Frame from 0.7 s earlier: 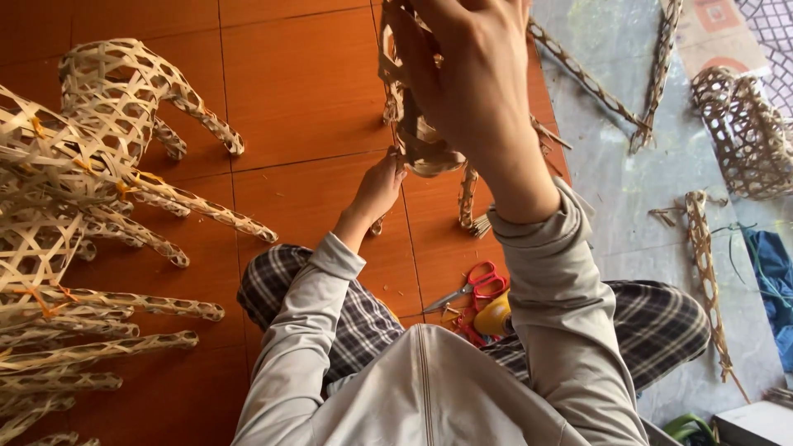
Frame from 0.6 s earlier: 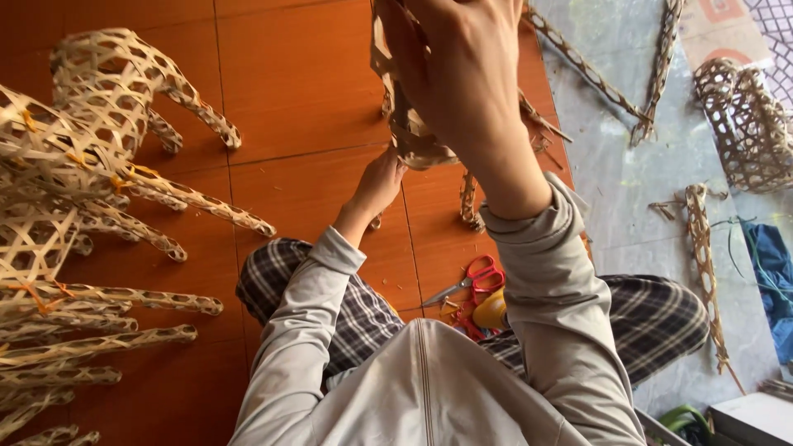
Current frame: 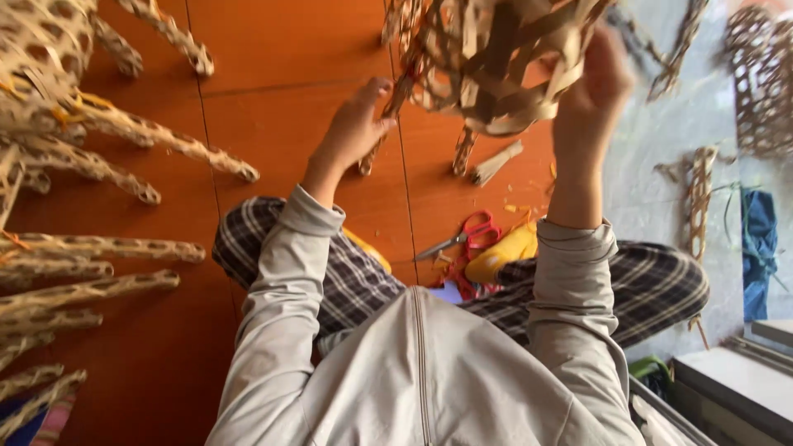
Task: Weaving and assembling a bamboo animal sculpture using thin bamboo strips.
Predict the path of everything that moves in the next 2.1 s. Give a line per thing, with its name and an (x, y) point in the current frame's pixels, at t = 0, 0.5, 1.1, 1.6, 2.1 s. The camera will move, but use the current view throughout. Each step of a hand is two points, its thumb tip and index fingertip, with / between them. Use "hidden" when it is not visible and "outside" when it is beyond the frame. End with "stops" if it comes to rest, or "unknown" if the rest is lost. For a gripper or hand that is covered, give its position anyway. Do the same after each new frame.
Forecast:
woven bamboo animal sculpture: (483, 62) (482, 113) (512, 116) (483, 96) (483, 96)
small bundle of thin bamboo strips: (497, 162) hidden hidden hidden (500, 183)
left hand: (394, 120)/(386, 90) (386, 122)/(386, 100) (383, 116)/(383, 87) (372, 180)/(359, 175) (395, 207)/(379, 201)
right hand: (564, 56)/(565, 32) (472, 137)/(477, 136) (499, 152)/(505, 148) (503, 165)/(499, 172) (514, 178)/(514, 194)

